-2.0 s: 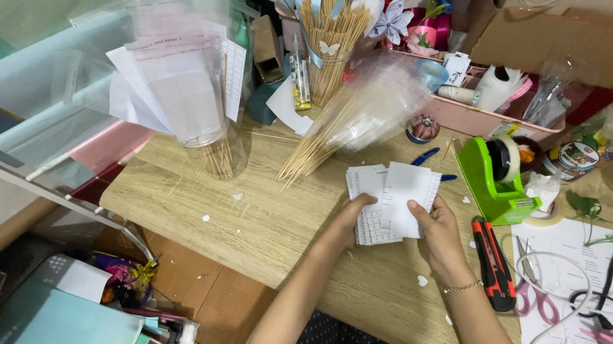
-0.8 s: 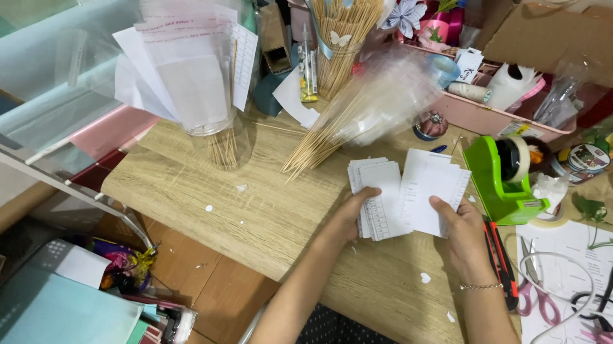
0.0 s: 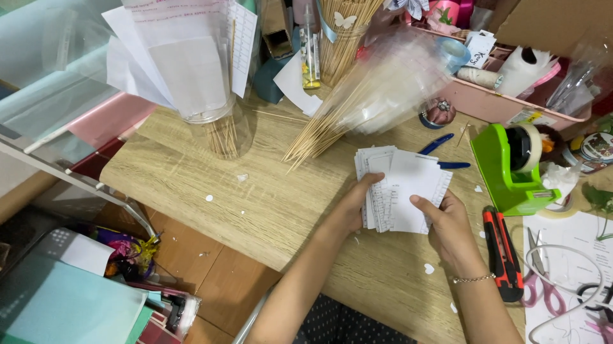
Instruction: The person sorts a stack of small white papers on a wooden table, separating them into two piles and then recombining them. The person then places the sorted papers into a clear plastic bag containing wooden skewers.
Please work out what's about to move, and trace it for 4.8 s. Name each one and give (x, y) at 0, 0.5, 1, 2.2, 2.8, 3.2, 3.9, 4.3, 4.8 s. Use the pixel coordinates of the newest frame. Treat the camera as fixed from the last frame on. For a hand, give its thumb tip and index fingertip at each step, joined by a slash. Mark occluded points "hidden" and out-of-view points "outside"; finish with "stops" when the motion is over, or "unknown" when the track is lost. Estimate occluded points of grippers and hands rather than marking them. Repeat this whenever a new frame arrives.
left hand: (391, 166)/(384, 175) (394, 170)/(391, 173) (393, 170)/(384, 168) (390, 170)/(389, 173) (392, 174)/(390, 182) (405, 181)/(393, 176) (409, 199)/(399, 167) (412, 204)/(412, 188) (401, 175)/(405, 179)
right hand: (409, 195)/(415, 182) (408, 197)/(415, 182) (425, 192)/(432, 183) (436, 186)/(442, 172) (401, 203)/(409, 183) (390, 207)/(396, 191) (397, 198)/(444, 166) (394, 208)/(434, 165) (401, 195)/(414, 187)

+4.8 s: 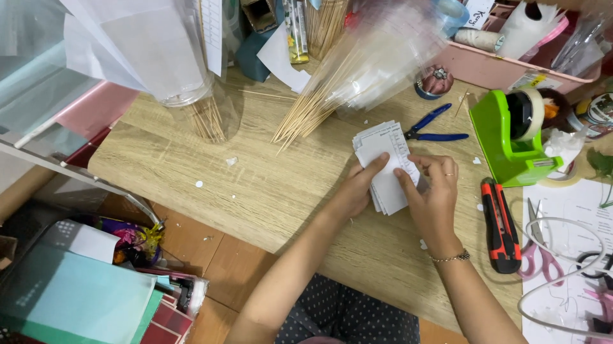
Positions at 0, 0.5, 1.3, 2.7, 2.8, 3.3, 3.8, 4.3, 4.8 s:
stack of small white papers: (387, 166) (381, 161) (379, 163) (381, 167) (381, 167) (379, 164) stops
thin pile of white printed paper slips: hidden hidden hidden (451, 153) (448, 159) (448, 159) (448, 159) (448, 159) (440, 159)
left hand: (394, 150)/(399, 153) (390, 141)/(399, 141) (380, 141)/(387, 145) (382, 156)/(389, 150) (383, 157)/(391, 147) (361, 128)/(399, 143) (353, 118)/(382, 133) (360, 128)/(380, 141) (365, 140)/(376, 139)
right hand: (395, 170)/(408, 162) (391, 175)/(404, 154) (391, 175)/(401, 164) (466, 162)/(478, 141) (447, 163)/(451, 156) (382, 189)/(401, 161) (382, 187)/(401, 158) (376, 188)/(399, 157) (460, 158)/(469, 143)

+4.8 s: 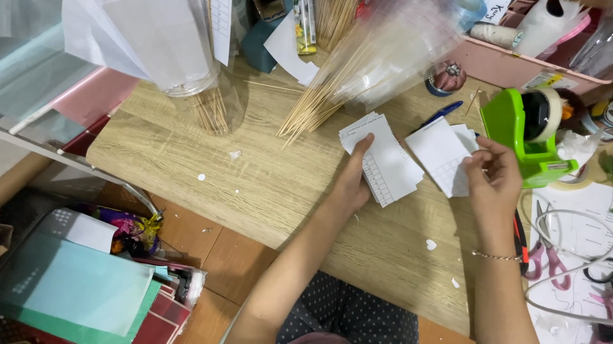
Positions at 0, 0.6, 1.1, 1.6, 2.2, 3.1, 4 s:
left hand: (373, 135)/(383, 135) (374, 124)/(390, 135) (378, 119)/(391, 131) (373, 115)/(386, 131) (379, 131)/(380, 141) (387, 129)/(390, 139) (380, 130)/(385, 138)
right hand: (469, 156)/(479, 142) (386, 188)/(400, 165) (392, 186)/(399, 164) (398, 180)/(399, 163) (438, 164)/(447, 148) (461, 162)/(470, 155) (421, 172)/(426, 161)

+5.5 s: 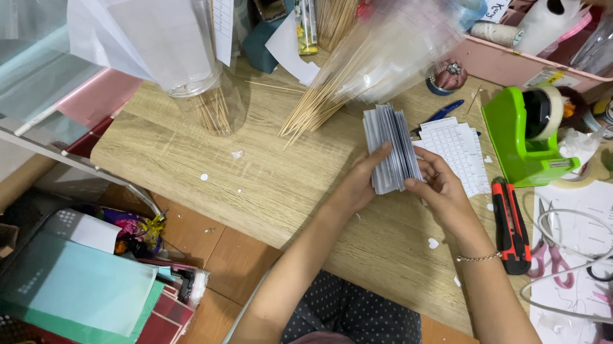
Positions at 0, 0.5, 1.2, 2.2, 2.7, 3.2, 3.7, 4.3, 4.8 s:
stack of small white papers: (391, 149) (389, 146) (392, 151) (393, 146) (360, 145) (354, 143) (356, 144) (393, 147) (416, 162)
thin pile of white printed paper slips: (454, 157) (454, 157) (454, 157) (454, 157) (443, 155) (433, 152) (425, 150) hidden hidden
left hand: (395, 138)/(396, 139) (370, 122)/(382, 132) (414, 163)/(401, 149) (415, 159)/(406, 145) (373, 136)/(369, 128) (362, 133)/(369, 120) (360, 134)/(370, 120) (403, 145)/(402, 150) (418, 171)/(415, 157)
right hand: (403, 184)/(411, 148) (420, 174)/(417, 151) (399, 182)/(404, 155) (386, 184)/(396, 152) (406, 181)/(474, 134) (424, 177)/(459, 137) (424, 176)/(464, 138) (388, 191)/(384, 172) (409, 172)/(415, 158)

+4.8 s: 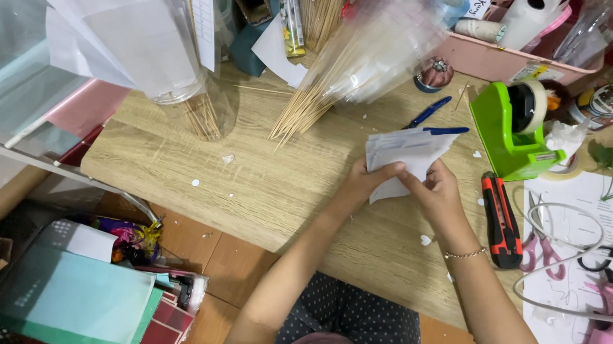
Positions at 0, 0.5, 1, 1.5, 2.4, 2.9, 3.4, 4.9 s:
stack of small white papers: (404, 159) (409, 149) (410, 160) (413, 154) (416, 158) (412, 156) (414, 156) (417, 157)
left hand: (406, 168)/(403, 154) (409, 163)/(385, 122) (399, 180)/(390, 131) (400, 166)/(390, 142) (406, 177)/(395, 149) (405, 181)/(392, 146) (406, 179)/(394, 151) (394, 166)/(386, 151)
right hand: (397, 169)/(403, 155) (409, 164)/(428, 149) (405, 172)/(410, 142) (407, 167)/(419, 146) (402, 173)/(452, 152) (390, 178)/(411, 145) (404, 174)/(428, 143) (440, 163)/(449, 147)

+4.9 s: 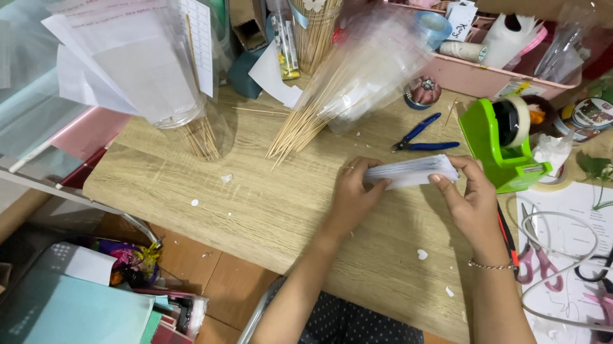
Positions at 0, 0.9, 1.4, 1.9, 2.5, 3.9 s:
stack of small white papers: (411, 172) (405, 172) (399, 176) (397, 177) (401, 176) (372, 166)
left hand: (389, 181)/(381, 167) (388, 185)/(379, 147) (381, 185)/(378, 148) (379, 189)/(368, 145) (370, 183)/(376, 167) (376, 160)/(389, 159)
right hand: (433, 177)/(441, 161) (396, 196)/(382, 158) (400, 188)/(403, 148) (405, 192)/(404, 158) (424, 188)/(429, 177) (374, 204)/(384, 196)

